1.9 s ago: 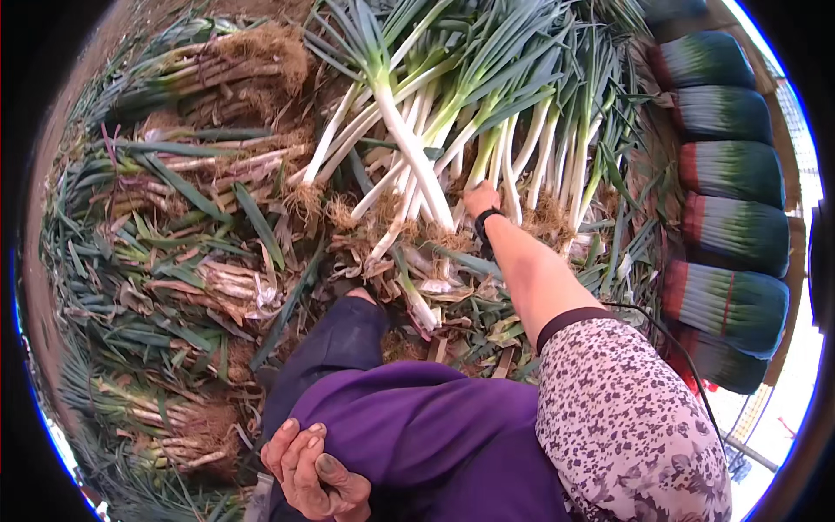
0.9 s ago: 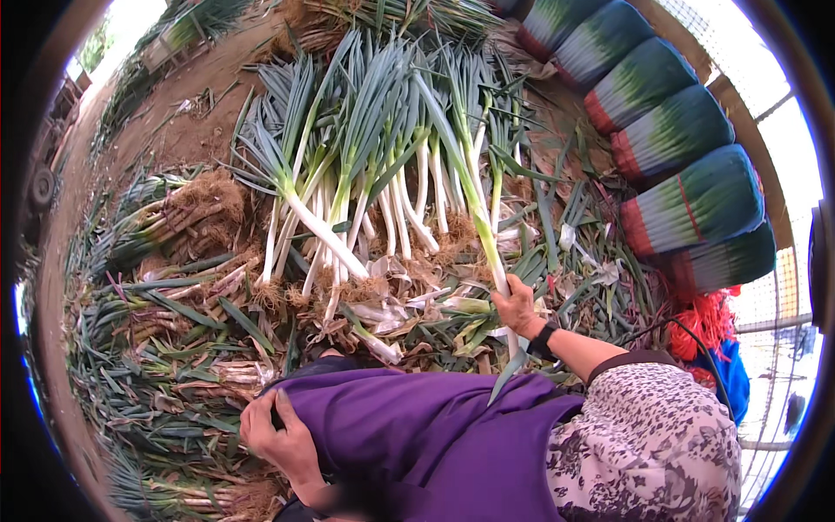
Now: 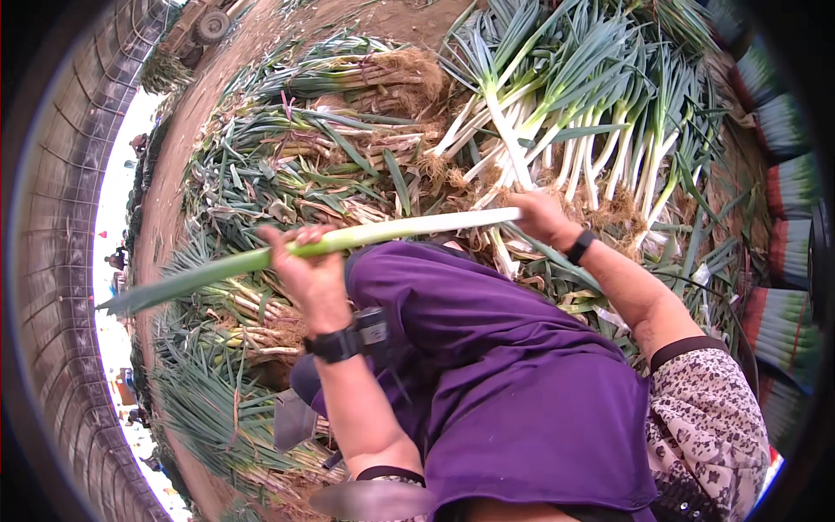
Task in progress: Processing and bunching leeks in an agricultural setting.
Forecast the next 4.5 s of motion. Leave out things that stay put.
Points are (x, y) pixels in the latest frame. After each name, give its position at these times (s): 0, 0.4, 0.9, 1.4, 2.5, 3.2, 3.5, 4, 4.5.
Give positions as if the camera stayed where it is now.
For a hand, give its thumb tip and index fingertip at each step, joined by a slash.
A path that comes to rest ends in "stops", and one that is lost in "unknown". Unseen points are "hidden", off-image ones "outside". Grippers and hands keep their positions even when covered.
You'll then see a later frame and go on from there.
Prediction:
long peeled leek: (333, 240) (328, 281) (294, 349) (321, 508) hidden hidden hidden hidden hidden
thick peeled leek: (500, 117) (500, 117) (500, 117) (500, 117) (454, 99) (447, 110) stops
peeled leek with roots: (531, 123) (531, 123) (531, 123) (531, 123) (531, 123) (531, 123) (531, 123) (531, 123) (518, 108)
left hand: (263, 229)/(295, 243) (230, 294)/(258, 297) (240, 363)/(257, 345) outside (239, 363)/(248, 361) (310, 320)/(307, 312) (323, 300)/(325, 302) (330, 295)/(341, 305) (340, 306)/(346, 311)
right hand: (506, 217)/(514, 213) (578, 214)/(575, 190) (487, 224)/(475, 214) (548, 227)/(553, 227) (466, 149)/(467, 151) (524, 136)/(537, 147) (497, 131)/(519, 120) (549, 158)/(550, 162) (516, 143)/(519, 147)

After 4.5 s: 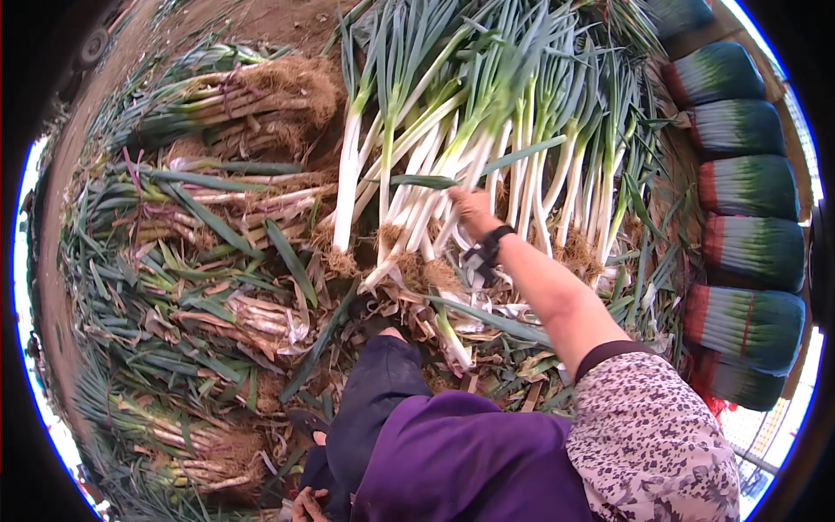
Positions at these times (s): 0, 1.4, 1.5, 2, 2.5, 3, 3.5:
thick peeled leek: (351, 144) (385, 139) (392, 142) (476, 195) stops
bundle of unpeeled leeks: (228, 94) (228, 94) (228, 94) (228, 94) (226, 94) (225, 88) (217, 125)
left hand: (307, 494)/(313, 488) (328, 482)/(326, 476) (319, 495)/(316, 488) (308, 486)/(293, 467) (261, 428)/(256, 411) (224, 389)/(218, 368) (246, 390)/(247, 379)
right hand: (456, 189)/(458, 191) (370, 210)/(373, 196) (384, 222)/(385, 206) (310, 179)/(320, 176) (237, 113)/(241, 112) (224, 82)/(233, 83) (218, 152)/(217, 164)

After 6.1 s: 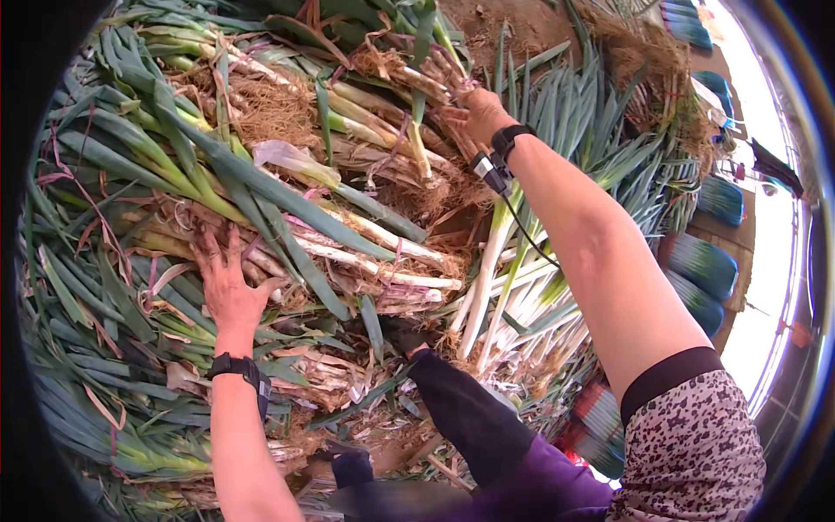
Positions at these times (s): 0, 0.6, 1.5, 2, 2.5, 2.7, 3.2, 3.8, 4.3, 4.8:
bundle of unpeeled leeks: (411, 59) (412, 71) (420, 402) outside (176, 464) (242, 511) stops
left hand: (275, 282)/(233, 224) (279, 281)/(241, 223) (373, 424)/(410, 414) outside/(352, 511) outside outside outside (449, 519)/(444, 512) outside outside
right hand: (460, 90)/(452, 88) (466, 106)/(464, 113) (479, 490)/(476, 501) outside (360, 517)/(349, 508) (415, 510)/(416, 499) (482, 481)/(477, 478) (407, 446)/(406, 440) (374, 490)/(375, 483) (493, 483)/(490, 475)

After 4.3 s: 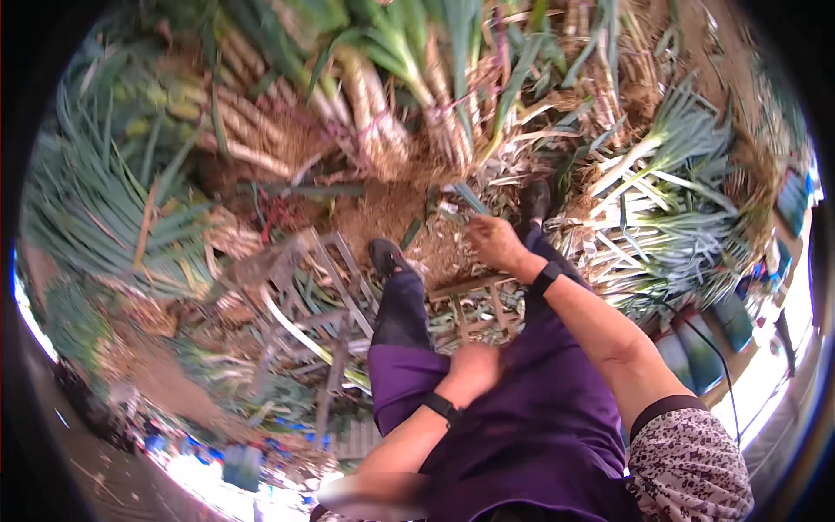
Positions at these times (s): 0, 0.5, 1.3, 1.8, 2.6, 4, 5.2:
long-bladed knife: hidden hidden (397, 420) (401, 303) (378, 391) (485, 168) (506, 172)
left hand: (512, 357)/(499, 354) (534, 367)/(529, 362) (452, 385)/(439, 374) (399, 311)/(397, 311) (393, 409)/(398, 405) (482, 288)/(463, 267) (487, 306)/(471, 284)
right hand: (469, 232)/(467, 232) (514, 356)/(514, 348) (446, 279)/(443, 270) (591, 305)/(586, 289) (426, 419)/(417, 414) (514, 225)/(508, 238) (526, 251)/(526, 249)

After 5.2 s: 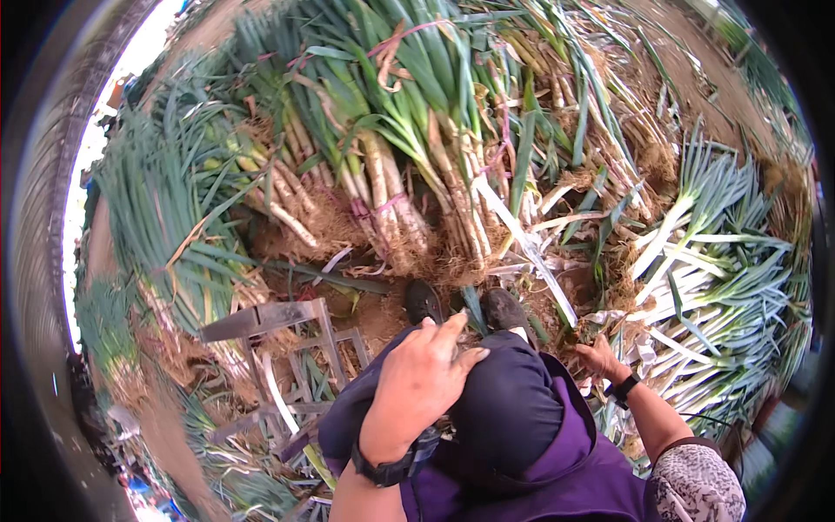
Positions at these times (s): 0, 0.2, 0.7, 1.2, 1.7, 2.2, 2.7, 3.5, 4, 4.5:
long-bladed knife: (538, 268) (481, 258) (526, 236) (541, 231) (541, 236) (503, 255) (455, 265) (503, 250) (367, 124) (364, 69)
pink plastic tie: (382, 206) (382, 206) (382, 206) (372, 212) (353, 215) (362, 208) (362, 215) (285, 245) (462, 300) (342, 219)
left hand: (479, 352)/(458, 322) (480, 348)/(460, 322) (372, 229)/(364, 229) (362, 214)/(361, 215) (316, 223)/(303, 233) (345, 207)/(353, 209) (325, 219)/(336, 222) (257, 242)/(266, 245) (468, 328)/(465, 342) (348, 260)/(376, 276)
right hand: (566, 351)/(567, 352) (537, 325)/(538, 316) (553, 329)/(548, 322) (548, 329)/(547, 320) (552, 326)/(557, 322) (555, 327)/(558, 321) (522, 319)/(534, 307) (552, 318)/(555, 327) (428, 193)/(444, 200) (368, 129)/(377, 121)

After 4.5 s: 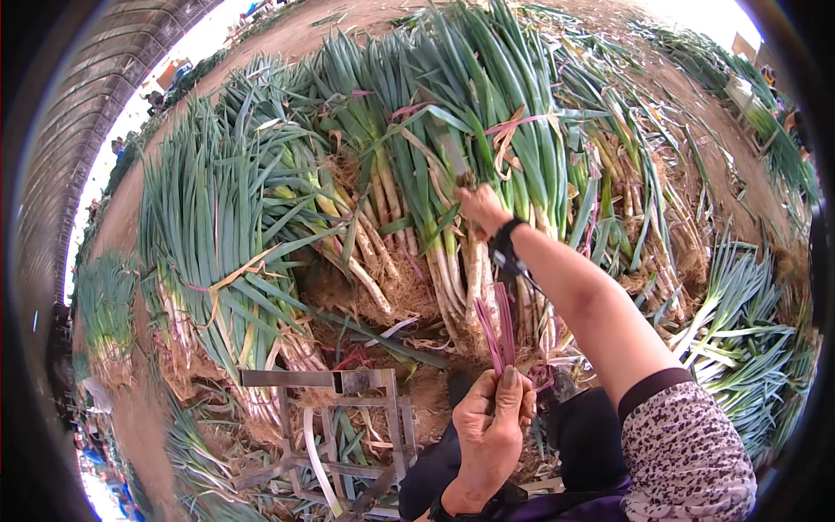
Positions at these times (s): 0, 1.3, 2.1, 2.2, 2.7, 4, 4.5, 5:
long-bladed knife: (455, 159) (518, 166) (685, 365) (683, 371) (598, 471) outside outside (328, 479)
pink plastic tie: (500, 339) (553, 330) outside outside outside hidden hidden hidden
left hand: (500, 376)/(519, 389) (565, 358)/(572, 378) outside outside outside outside outside outside
right hand: (441, 219)/(448, 211) (533, 234)/(527, 222) (685, 373)/(670, 394) (697, 367)/(683, 385) (599, 474)/(589, 475) (591, 515)/(563, 494) (699, 439)/(687, 417) (600, 375)/(601, 373)

